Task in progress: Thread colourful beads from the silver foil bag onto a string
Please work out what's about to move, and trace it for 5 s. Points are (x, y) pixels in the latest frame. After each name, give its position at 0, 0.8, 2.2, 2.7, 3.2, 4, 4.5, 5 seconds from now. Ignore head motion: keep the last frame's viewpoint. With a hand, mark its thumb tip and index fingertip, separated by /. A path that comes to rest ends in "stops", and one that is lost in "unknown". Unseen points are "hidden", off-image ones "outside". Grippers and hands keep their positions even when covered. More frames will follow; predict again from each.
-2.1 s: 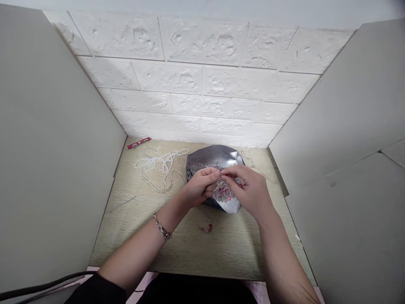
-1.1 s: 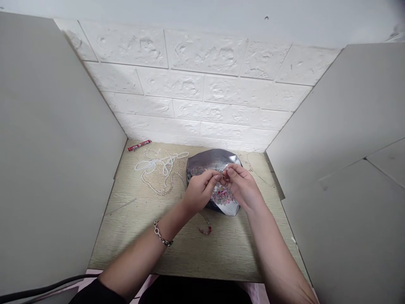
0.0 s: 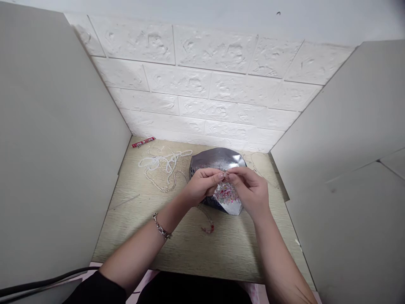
left hand: (224, 175)/(227, 181) (212, 165)/(218, 167) (215, 166)/(215, 173) (218, 168)/(216, 173) (223, 173)/(223, 176) (222, 172)/(221, 174) (219, 172)/(219, 175) (219, 173)/(218, 176)
right hand: (230, 177)/(227, 175) (235, 169)/(233, 168) (232, 168)/(230, 168) (228, 170)/(227, 169) (232, 168)/(231, 168) (227, 171)/(227, 169) stops

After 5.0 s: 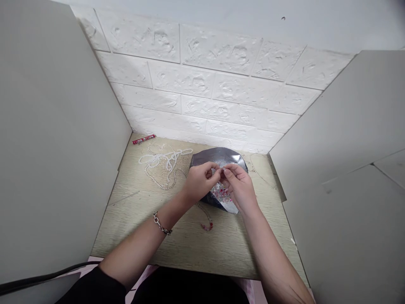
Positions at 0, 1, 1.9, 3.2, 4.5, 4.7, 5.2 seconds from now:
right hand: (225, 170)/(226, 169) (224, 171)/(225, 169) (223, 172)/(223, 170) (225, 174)/(221, 176) (227, 170)/(225, 166) stops

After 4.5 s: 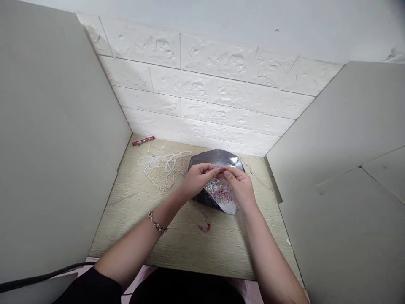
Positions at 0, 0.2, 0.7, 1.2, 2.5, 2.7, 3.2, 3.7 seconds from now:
left hand: (221, 170)/(220, 176) (221, 171)/(222, 174) (221, 171)/(223, 173) (221, 172)/(224, 173) (220, 171)/(221, 175) (221, 172)/(222, 175) (222, 173)/(218, 182) (220, 180)/(221, 184)
right hand: (225, 172)/(222, 168) (225, 172)/(223, 168) (224, 172)/(222, 168) (225, 171)/(222, 169) (222, 172)/(221, 168) (221, 173)/(220, 169) (223, 177)/(217, 176) (243, 162)/(236, 164)

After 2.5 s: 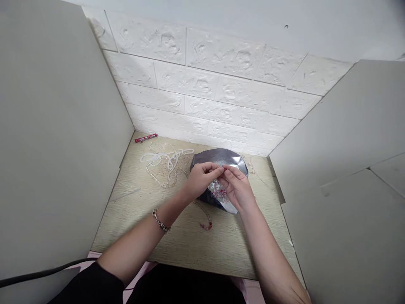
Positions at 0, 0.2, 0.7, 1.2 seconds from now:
left hand: (224, 170)/(225, 174) (225, 170)/(226, 174) (226, 171)/(222, 180) (224, 179)/(224, 182)
right hand: (226, 170)/(225, 167) (225, 171)/(224, 167) (227, 175)/(220, 174) (248, 161)/(240, 162)

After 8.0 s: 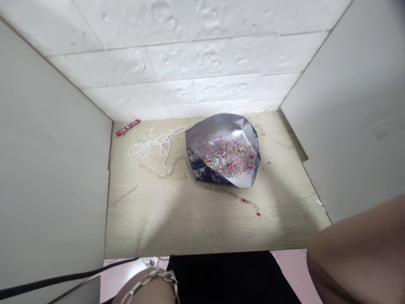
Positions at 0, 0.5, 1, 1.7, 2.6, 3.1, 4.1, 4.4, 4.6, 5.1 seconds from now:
string threaded with clear and pink beads: hidden hidden hidden (244, 190) (252, 192) (235, 188) (224, 183) (226, 184) (227, 186) (222, 184)

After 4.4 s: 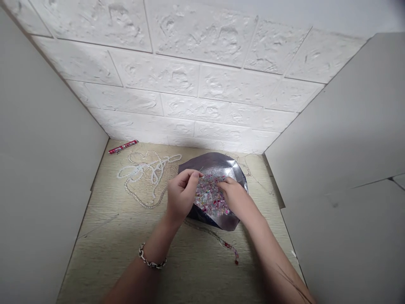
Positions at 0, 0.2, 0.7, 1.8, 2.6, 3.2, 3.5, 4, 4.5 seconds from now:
string threaded with clear and pink beads: (214, 234) (214, 236) (210, 233) hidden (215, 242) stops
left hand: (196, 173)/(202, 179) (188, 175)/(194, 178) (183, 174)/(189, 178) unknown
right hand: (225, 189)/(215, 187) (222, 190)/(215, 191) (220, 188)/(217, 192) (219, 184)/(222, 190) (197, 197)/(200, 177) (200, 189)/(196, 188) (201, 188)/(199, 189) (217, 170)/(217, 181) (215, 176)/(212, 176)

